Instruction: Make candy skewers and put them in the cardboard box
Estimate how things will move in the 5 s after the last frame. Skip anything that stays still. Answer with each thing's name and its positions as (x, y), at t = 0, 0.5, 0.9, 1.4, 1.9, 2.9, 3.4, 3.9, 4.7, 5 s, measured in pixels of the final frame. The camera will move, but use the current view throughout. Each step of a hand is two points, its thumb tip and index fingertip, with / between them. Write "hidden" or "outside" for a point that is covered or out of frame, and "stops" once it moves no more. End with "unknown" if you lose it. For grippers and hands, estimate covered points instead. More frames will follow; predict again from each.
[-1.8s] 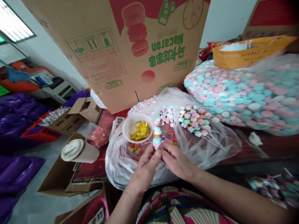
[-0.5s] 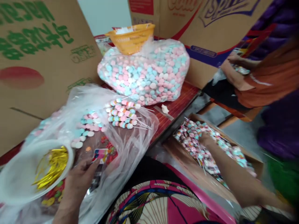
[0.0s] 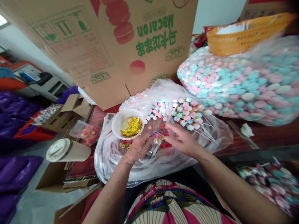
clear printed candy wrapper: (155, 144) (149, 145) (153, 141) (144, 138) (142, 137) (146, 144) (154, 147) (156, 152) (156, 155) (155, 157)
pastel candy skewer: hidden hidden hidden (188, 107) (185, 111) (171, 138) (162, 143) (162, 150) (159, 153) (157, 155)
left hand: (153, 138)/(155, 142) (151, 148)/(150, 154) (153, 148)/(154, 154) (138, 145)/(143, 141) (137, 143)/(143, 142) (139, 147)/(145, 150) (157, 159)/(152, 148) (165, 163)/(161, 156) unknown
right hand: (169, 138)/(167, 135) (154, 147)/(154, 142) (156, 138)/(165, 147) (182, 112)/(188, 116) (200, 128)/(198, 132) (203, 133)/(189, 133) unknown

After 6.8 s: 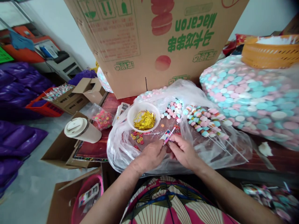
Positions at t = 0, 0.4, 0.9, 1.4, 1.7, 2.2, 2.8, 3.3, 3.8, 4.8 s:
clear printed candy wrapper: (165, 142) (147, 160) (134, 159) (121, 158) (121, 155) (134, 155) (135, 162) (136, 167) (141, 161) (143, 161)
pastel candy skewer: (165, 142) (147, 160) (134, 157) (121, 154) (121, 153) (134, 153) (136, 159) (138, 164) (141, 159) (143, 158)
gold twist tie: hidden hidden hidden (136, 120) (140, 117) (131, 139) (138, 145) (144, 143) (145, 138) (143, 134)
left hand: (169, 146)/(170, 152) (159, 144)/(160, 150) (148, 158)/(148, 162) (124, 144)/(125, 146) (123, 140)/(123, 142) (137, 140)/(137, 144) (137, 145)/(142, 144) (143, 148)/(149, 132) unknown
right hand: (167, 142)/(168, 147) (162, 145)/(154, 141) (155, 157)/(156, 161) (141, 120)/(141, 121) (143, 118)/(143, 121) (137, 140)/(134, 139) (137, 147)/(138, 154) (138, 152)/(139, 152) (143, 141)/(151, 145) (147, 130)/(152, 139)

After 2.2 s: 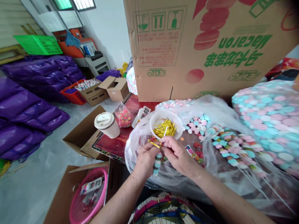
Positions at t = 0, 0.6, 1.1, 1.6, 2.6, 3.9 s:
clear printed candy wrapper: (157, 163) (161, 171) (164, 178) (165, 172) (170, 173) (178, 175)
pastel candy skewer: (158, 161) (162, 168) (165, 175) (166, 169) (170, 170) (178, 171)
gold twist tie: (156, 145) (166, 154) (174, 154) (172, 149) (172, 144) (174, 145)
left hand: (162, 147)/(160, 151) (168, 154)/(167, 153) (175, 160)/(176, 143) unknown
right hand: (162, 147)/(159, 146) (166, 156)/(164, 164) (170, 162)/(167, 162) (170, 151)/(178, 158) (178, 141)/(180, 152) (185, 156)/(173, 152)

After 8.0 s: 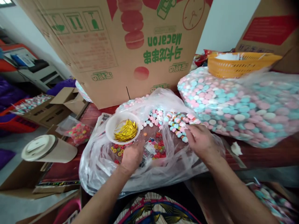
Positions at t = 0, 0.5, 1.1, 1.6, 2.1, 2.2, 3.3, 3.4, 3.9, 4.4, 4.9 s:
clear printed candy wrapper: (149, 149) (144, 148) (133, 144) (135, 150) (146, 159) (147, 159) (141, 164) (142, 165) (141, 159) (132, 167) (118, 170)
pastel candy skewer: hidden hidden (167, 119) (163, 143) (158, 157) (156, 156) (140, 165) (141, 166) (141, 159) (132, 167) (119, 168)
left hand: (143, 149)/(145, 146) (143, 154)/(140, 154) (126, 151)/(131, 148) (127, 154)/(131, 151) (137, 158)/(137, 162) (139, 161)/(141, 157) (140, 162)/(144, 169) (144, 160)/(146, 169) (140, 155)/(139, 163) (139, 167)/(138, 171) (131, 181)/(134, 176)
right hand: (185, 131)/(182, 131) (145, 149)/(147, 153) (161, 121)/(163, 118) (185, 146)/(176, 145) (181, 151)/(176, 154) (178, 151)/(176, 156) (155, 147)/(162, 154) (151, 150)/(158, 156) (139, 158)/(145, 162) (144, 144)/(142, 148) (139, 182)/(141, 191)

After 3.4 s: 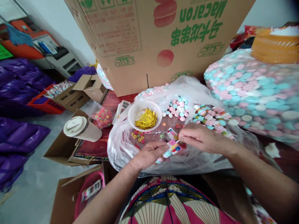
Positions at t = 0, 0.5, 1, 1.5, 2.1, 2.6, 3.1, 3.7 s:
clear printed candy wrapper: (168, 151) (165, 146) (155, 152) (142, 152) (126, 153) (135, 155) (143, 157) (145, 170)
pastel candy skewer: (167, 152) (165, 146) (155, 152) (142, 151) (127, 151) (135, 153) (143, 155) (146, 167)
gold twist tie: hidden hidden hidden hidden hidden (147, 116) (141, 140) (148, 152)
left hand: (171, 147)/(170, 155) (164, 142)/(163, 149) (162, 153)/(161, 156) (154, 164)/(156, 160) (129, 142)/(130, 144) (136, 140)/(136, 141) (144, 145)/(148, 146) (148, 154)/(152, 149)
right hand: (179, 138)/(185, 145) (164, 144)/(168, 149) (170, 132)/(167, 135) (162, 166)/(164, 174) (147, 113)/(146, 116) (151, 121)/(148, 117) (143, 146)/(149, 151) (148, 155)/(152, 164)

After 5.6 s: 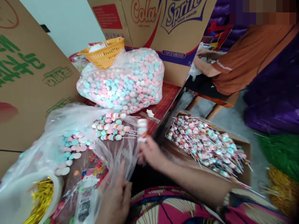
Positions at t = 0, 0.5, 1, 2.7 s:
clear printed candy wrapper: (87, 193) (87, 193) (91, 197) outside
left hand: (127, 183)/(119, 162) (73, 207)/(74, 203) (87, 194)/(85, 194) outside

